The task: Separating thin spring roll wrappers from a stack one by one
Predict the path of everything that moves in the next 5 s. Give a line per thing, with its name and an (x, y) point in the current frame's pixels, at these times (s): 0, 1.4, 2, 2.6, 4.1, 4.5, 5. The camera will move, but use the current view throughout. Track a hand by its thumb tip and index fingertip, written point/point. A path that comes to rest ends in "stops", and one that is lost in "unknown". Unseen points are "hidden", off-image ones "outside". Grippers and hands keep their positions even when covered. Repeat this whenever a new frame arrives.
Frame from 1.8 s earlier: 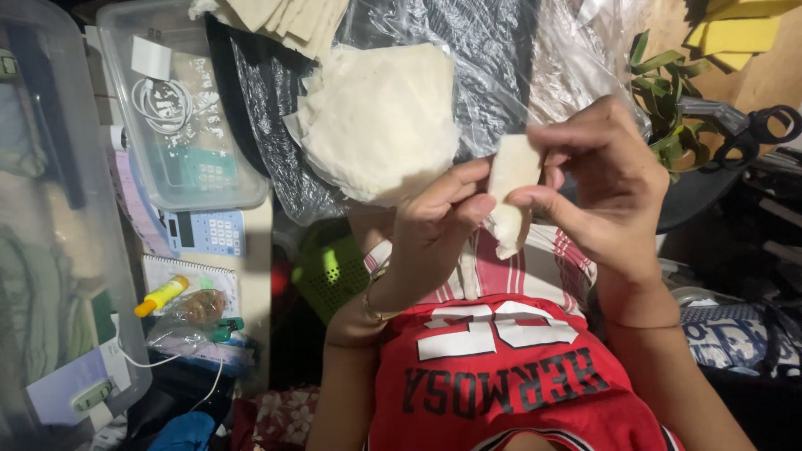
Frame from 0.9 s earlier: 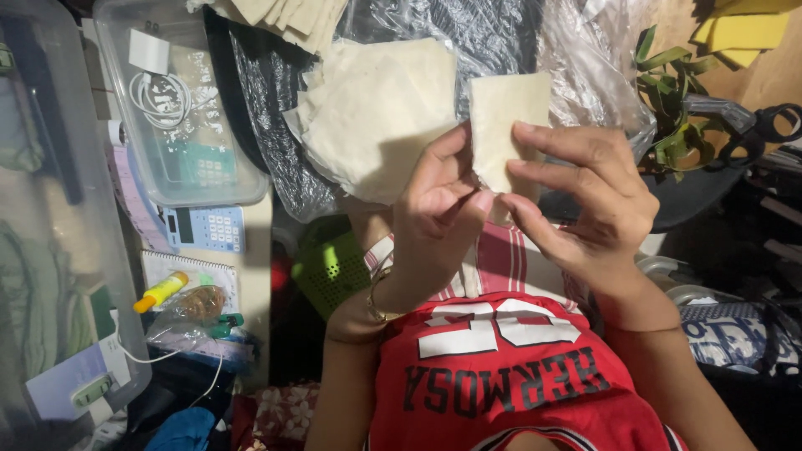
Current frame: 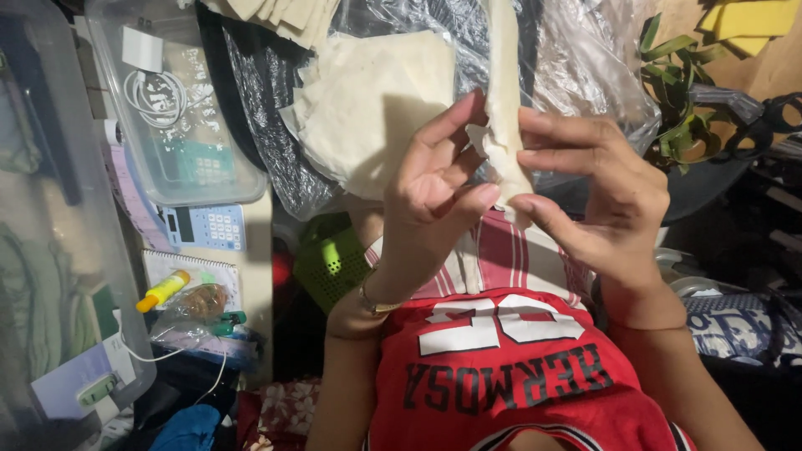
small stack of spring roll wrappers: (504, 106) (520, 114) (509, 112) (463, 141) (431, 164) (475, 143) (495, 145)
left hand: (495, 183)/(467, 107) (488, 178)/(465, 139) (505, 185)/(495, 174) (503, 201)/(467, 197) (504, 207)/(462, 179) (521, 200)/(477, 145) (496, 193)/(482, 141)
right hand: (512, 198)/(525, 159) (537, 160)/(538, 156) (508, 203)/(531, 163) (517, 196)/(532, 182) (528, 170)/(530, 168) (521, 177)/(521, 169) (519, 164)/(512, 161)

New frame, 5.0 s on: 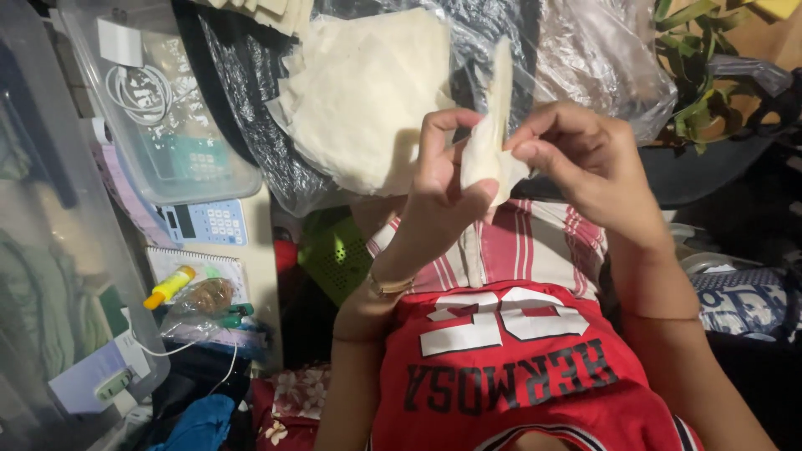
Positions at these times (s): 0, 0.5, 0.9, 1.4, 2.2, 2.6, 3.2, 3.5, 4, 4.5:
small stack of spring roll wrappers: (493, 132) (464, 132) (482, 106) (463, 132) (481, 127) (473, 130) (472, 135) (475, 143) (482, 152) (482, 151)
single thin spring roll wrapper: (514, 167) (516, 155) (541, 163) (507, 166) (502, 168) (500, 169) (506, 175) (509, 178) (507, 166) hidden
left hand: (494, 184)/(479, 128) (491, 194)/(456, 153) (498, 201)/(473, 165) (494, 179)/(478, 218) (496, 201)/(490, 209) (488, 187)/(483, 194) (482, 205)/(462, 216) (482, 215)/(465, 226) (503, 193)/(471, 223) (510, 205)/(487, 226)
right hand: (519, 151)/(512, 148) (522, 148)/(517, 155) (499, 177)/(516, 138) (512, 156)/(516, 158) (486, 186)/(494, 158) (501, 172)/(501, 159) (503, 178)/(492, 165) (505, 179)/(505, 164) (526, 169)/(515, 156) (519, 168)/(513, 153)

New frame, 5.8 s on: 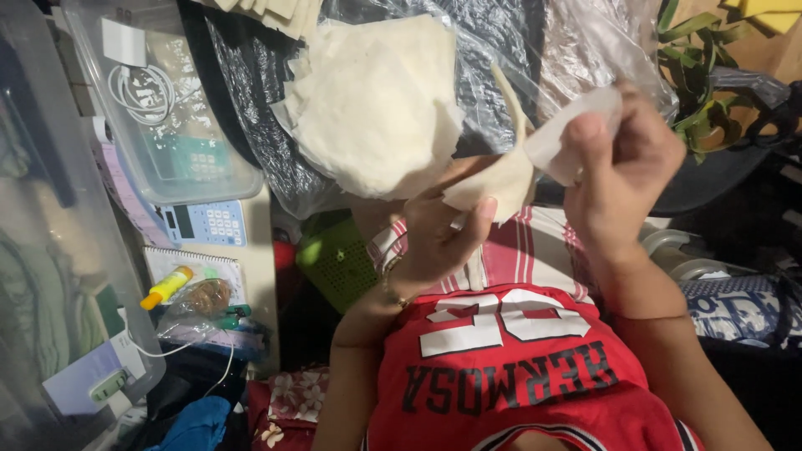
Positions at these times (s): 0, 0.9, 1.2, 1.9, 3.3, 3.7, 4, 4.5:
small stack of spring roll wrappers: (501, 175) (513, 165) (496, 140) (502, 162) (460, 183) (289, 165) (171, 215) (364, 172)
single thin spring roll wrapper: (573, 129) (570, 134) (527, 195) (534, 160) (567, 148) (548, 85) (379, 155) (368, 101)
left hand: (490, 200)/(496, 162) (488, 205)/(491, 189) (463, 178)/(467, 205) (485, 171)/(493, 193) (449, 188)/(451, 182) (441, 180)/(398, 148) (387, 171)/(380, 142) (357, 211)/(328, 170)
right hand: (582, 126)/(580, 146) (575, 122)/(579, 121) (522, 183)/(512, 180) (487, 207)/(526, 150) (546, 131)/(556, 137) (540, 99)/(548, 103) (337, 138)/(331, 124) (401, 124)/(370, 32)

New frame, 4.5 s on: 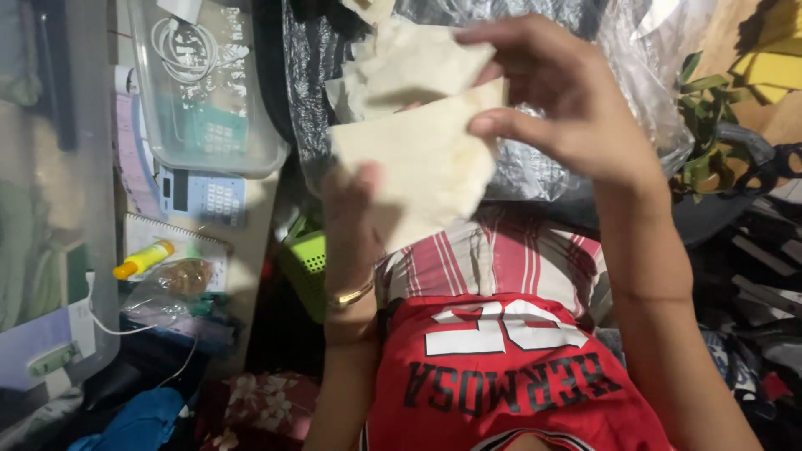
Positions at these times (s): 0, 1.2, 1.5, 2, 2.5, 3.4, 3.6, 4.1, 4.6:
small stack of spring roll wrappers: (420, 163) (564, 144) (567, 140) (588, 138) (580, 142) (563, 130) (570, 125) (557, 138) (566, 159)
left hand: (394, 203)/(373, 159) (547, 187)/(563, 173) (551, 191)/(567, 174) (574, 216)/(546, 187) (566, 208)/(559, 194) (538, 195)/(529, 195) (553, 198)/(545, 198) (574, 198)/(532, 177) (543, 178)/(522, 194)
right hand: (480, 118)/(470, 33) (622, 208)/(590, 176) (616, 182)/(589, 180) (583, 201)/(569, 199) (595, 202)/(580, 199) (595, 193)/(586, 200) (556, 195)/(572, 180) (557, 192)/(559, 198) (550, 174)/(561, 160)

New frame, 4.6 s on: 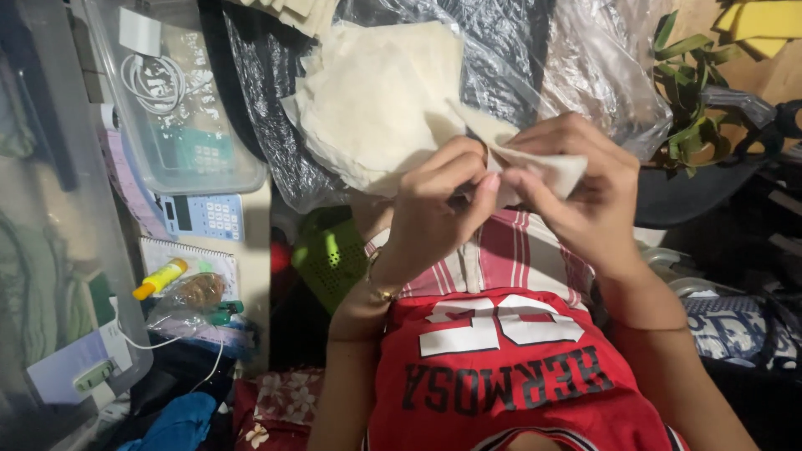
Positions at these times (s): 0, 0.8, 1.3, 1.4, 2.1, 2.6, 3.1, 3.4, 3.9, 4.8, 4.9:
small stack of spring roll wrappers: (520, 153) (545, 139) (543, 162) (544, 163) (536, 117) (462, 142) (485, 143) (499, 167) (500, 180) (491, 169) (500, 193)
single thin spring roll wrapper: (499, 178) (508, 170) (505, 171) (507, 178) (502, 170) (362, 74) stops
single thin spring roll wrapper: hidden hidden hidden hidden hidden hidden (482, 162) (506, 139) (506, 144) (503, 194) (523, 180)
left hand: (495, 177)/(478, 194) (492, 165)/(483, 189) (507, 182)/(486, 153) (529, 184)/(491, 154) (502, 182)/(495, 161) (452, 154)/(441, 141) (464, 190)/(467, 170) (485, 182)/(455, 200) (488, 199)/(461, 216) (494, 197)/(484, 195) (492, 193)/(483, 199)
right hand: (507, 170)/(517, 153) (562, 129)/(564, 142) (565, 160)/(559, 160) (566, 159)/(558, 155) (551, 143)/(576, 115) (554, 103)/(582, 83) (494, 159)/(502, 162) (528, 147)/(534, 149) (526, 152)/(527, 131) (490, 191)/(489, 177) (510, 173)/(507, 171)

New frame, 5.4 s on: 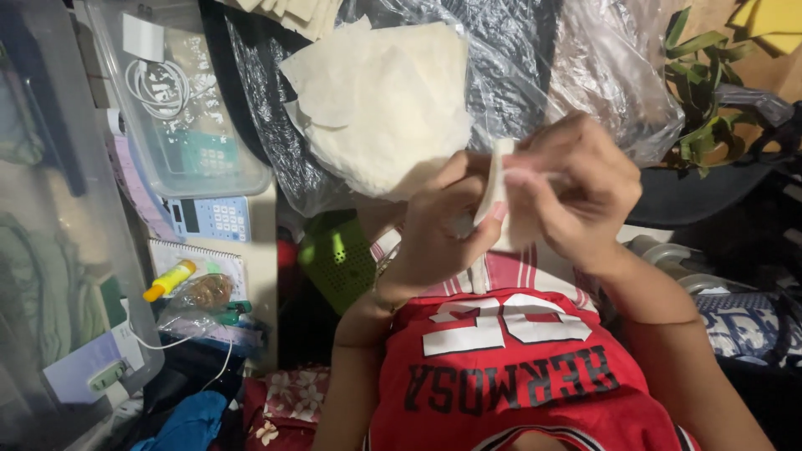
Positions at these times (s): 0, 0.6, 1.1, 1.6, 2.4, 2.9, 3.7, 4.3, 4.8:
small stack of spring roll wrappers: (508, 200) (501, 210) (504, 210) (486, 169) (493, 163) (509, 169) (513, 157) (510, 146) (503, 181)
single thin spring roll wrapper: (533, 178) (533, 165) (527, 162) (506, 150) (530, 123) (553, 121) (566, 104) (535, 166) (550, 132)
left hand: (503, 204)/(493, 213) (492, 187)/(468, 221) (495, 195)/(469, 224) (489, 185)/(484, 167) (488, 179)/(492, 171) (495, 169)/(477, 179) (502, 178)/(481, 176) (499, 176)/(487, 135) (494, 177)/(494, 142)
right hand: (515, 167)/(516, 166) (508, 156)/(510, 159) (515, 146)/(525, 176) (503, 167)/(524, 163) (518, 149)/(533, 143) (528, 138)/(538, 137) (520, 119)/(545, 114) (513, 153)/(511, 159) (547, 114)/(553, 113)

